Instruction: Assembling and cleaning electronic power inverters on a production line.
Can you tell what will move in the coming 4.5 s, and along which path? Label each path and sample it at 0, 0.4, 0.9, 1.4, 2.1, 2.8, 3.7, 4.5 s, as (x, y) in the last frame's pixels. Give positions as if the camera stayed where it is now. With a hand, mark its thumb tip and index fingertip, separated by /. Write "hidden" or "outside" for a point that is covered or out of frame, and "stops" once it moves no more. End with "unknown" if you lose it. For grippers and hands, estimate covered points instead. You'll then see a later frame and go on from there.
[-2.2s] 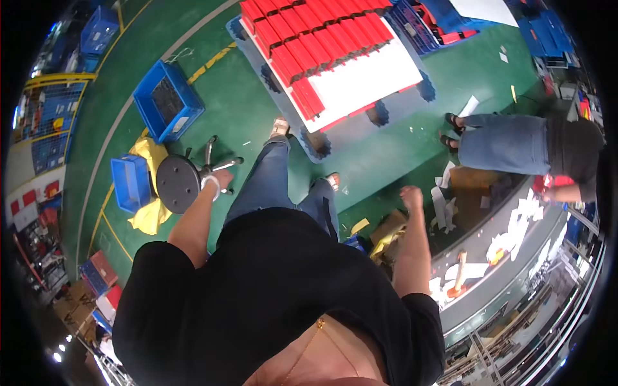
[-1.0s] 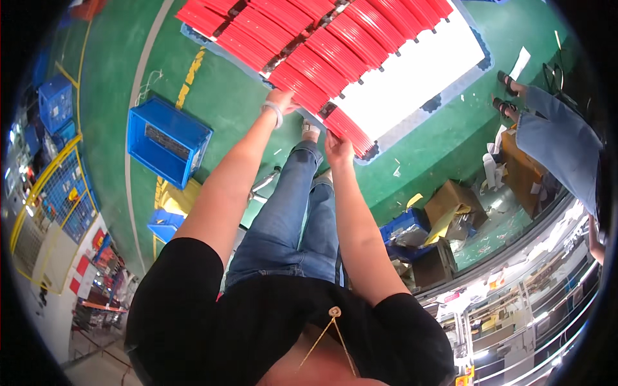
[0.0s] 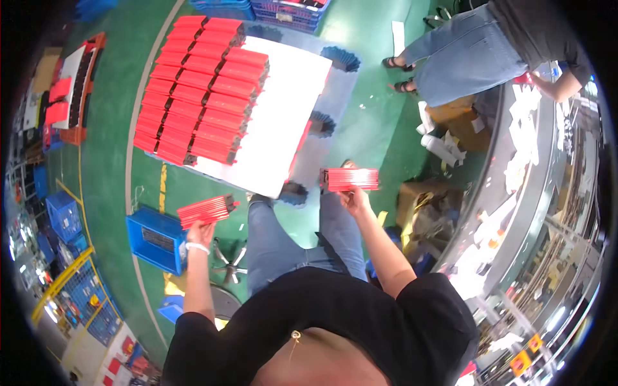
red power inverter: (207, 211) (260, 167) (300, 54) outside outside hidden outside (524, 19)
red power inverter: (350, 179) (423, 152) (426, 52) outside outside outside (499, 5) (503, 9)
left hand: (201, 219)/(205, 217) (238, 180)/(243, 180) (274, 77)/(277, 80) outside outside unknown
right hand: (349, 185)/(344, 184) (414, 160)/(409, 156) (420, 72)/(412, 68) outside outside outside (494, 7)/(493, 9) (502, 10)/(498, 12)

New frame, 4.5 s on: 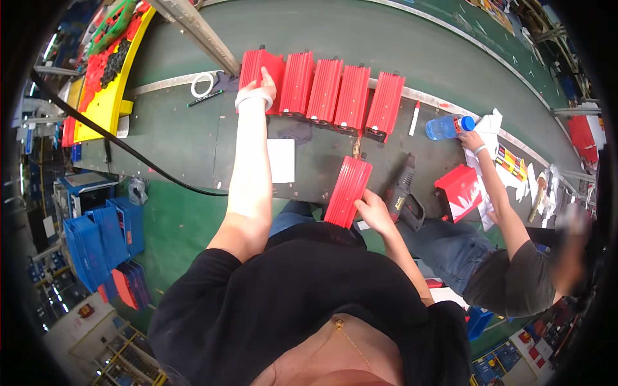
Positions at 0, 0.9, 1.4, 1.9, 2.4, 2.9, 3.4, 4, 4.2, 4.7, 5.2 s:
red power inverter: (348, 192) (347, 182) (297, 178) (218, 144) (227, 104) (232, 102) (221, 104) stops
white sticker sheet: (281, 160) (281, 160) (281, 160) (281, 160) (281, 160) (281, 160) (281, 160) (291, 181) (286, 192) (283, 229) (292, 246)
left hand: (253, 82)/(260, 76) (285, 102)/(295, 105) (305, 176)/(275, 158) (222, 139)/(195, 130) (229, 91)/(211, 85) (229, 88)/(210, 80) (273, 146)/(255, 136) (278, 171)/(274, 170) (275, 182)/(274, 175) (278, 203)/(277, 185) (286, 220)/(289, 215)
right hand: (358, 200)/(355, 195) (355, 190)/(355, 190) (299, 194)/(305, 189) (233, 179)/(237, 166) (331, 193)/(333, 189) (329, 191)/(331, 185) (318, 195)/(321, 190) (304, 172)/(309, 156) (299, 181)/(303, 176) (289, 207)/(288, 196) (298, 223)/(295, 215)

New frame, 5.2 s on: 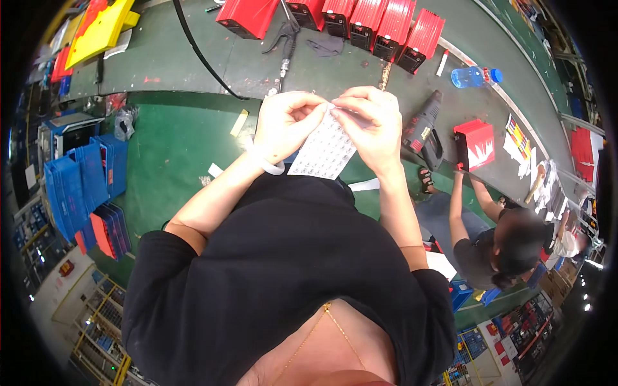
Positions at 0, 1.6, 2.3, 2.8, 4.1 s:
white sticker sheet: (324, 147) (266, 93) (263, 91) (266, 89) (258, 92)
left hand: (323, 112)/(327, 107) (261, 74)/(263, 75) (263, 74)/(265, 73) (263, 73)/(265, 73) (258, 66)/(262, 65)
right hand: (340, 114)/(339, 102) (310, 10)/(315, 8) (310, 10)/(313, 8) (309, 13)/(312, 8) (271, 65)/(269, 58)

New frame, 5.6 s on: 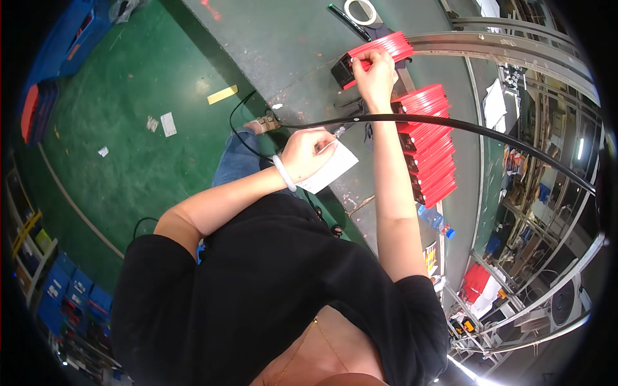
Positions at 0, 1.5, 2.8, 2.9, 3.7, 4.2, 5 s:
red power inverter: (436, 191) (436, 191) (318, 223) (313, 218) (229, 160) (274, 163) (299, 185)
white sticker sheet: (328, 166) (290, 25) (307, 31) stops
black air blow gun: (357, 109) (357, 109) (357, 109) (357, 109) (356, 107) (365, 264) (359, 278)
left hand: (335, 145)/(334, 145) (256, 6)/(254, 1) (304, 244)/(338, 212) (299, 241)/(329, 206) (213, 179)/(211, 148) (256, 185)/(278, 153) (286, 210)/(306, 183)
right hand: (354, 61)/(359, 60) (426, 168)/(433, 171) (350, 235)/(343, 226) (347, 227)/(338, 219) (339, 113)/(347, 119) (354, 254)/(364, 246) (358, 269)/(360, 264)

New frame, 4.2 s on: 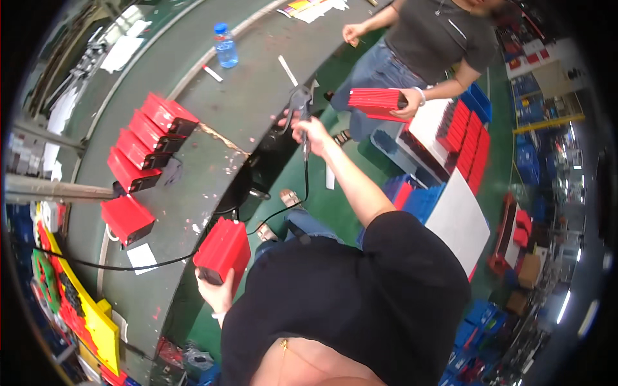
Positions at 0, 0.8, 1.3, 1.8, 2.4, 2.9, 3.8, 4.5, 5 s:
red power inverter: (222, 251) (227, 229) (221, 251) (226, 284) (231, 287) (219, 280) (212, 257) (223, 223) (229, 212)
black air blow gun: (300, 108) (332, 99) (349, 63) hidden hidden hidden hidden hidden (305, 94)
left hand: (231, 271)/(201, 263) (234, 249)/(206, 241) (237, 266)/(211, 268) (242, 288)/(224, 300) (246, 285)/(235, 300) (234, 281)/(223, 297) (229, 268)/(209, 278) (228, 241)/(202, 234) (231, 233)/(203, 219)
right hand: (293, 128)/(284, 115) (324, 103)/(318, 102) (351, 64)/(352, 59) (248, 126)/(249, 127) (178, 164)/(172, 159) (165, 164)/(168, 163) (216, 140)/(216, 137) (290, 173)/(287, 161) (306, 186)/(304, 173)

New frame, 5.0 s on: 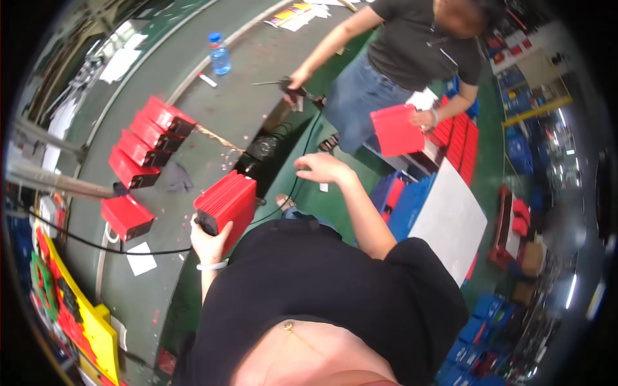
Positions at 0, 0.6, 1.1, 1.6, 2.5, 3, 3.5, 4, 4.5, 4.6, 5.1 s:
red power inverter: (226, 206) (209, 221) (210, 223) (213, 221) (220, 247) (230, 283) (238, 292) (233, 291) (237, 294) (236, 295) (249, 301)
black air blow gun: (293, 91) (293, 91) (255, 108) (253, 113) (257, 195) (229, 233) (227, 246) (235, 244) (232, 245) (239, 251) (247, 248)
left hand: (229, 224)/(202, 212) (216, 236)/(187, 232) (220, 238)/(192, 235) (218, 233)/(191, 226) (235, 260)/(212, 261) (246, 290)/(228, 297) (253, 298)/(237, 305) (249, 295)/(234, 305) (252, 298)/(236, 307) (251, 297)/(237, 308) (244, 314)/(247, 312)
right hand: (299, 175)/(296, 165) (291, 143)/(292, 135) (258, 124)/(267, 117) (250, 136)/(251, 134) (283, 193)/(286, 187) (256, 221)/(258, 213) (252, 230)/(254, 224) (260, 230)/(262, 223) (256, 232)/(259, 227) (262, 235)/(263, 230) (264, 230)/(258, 227)

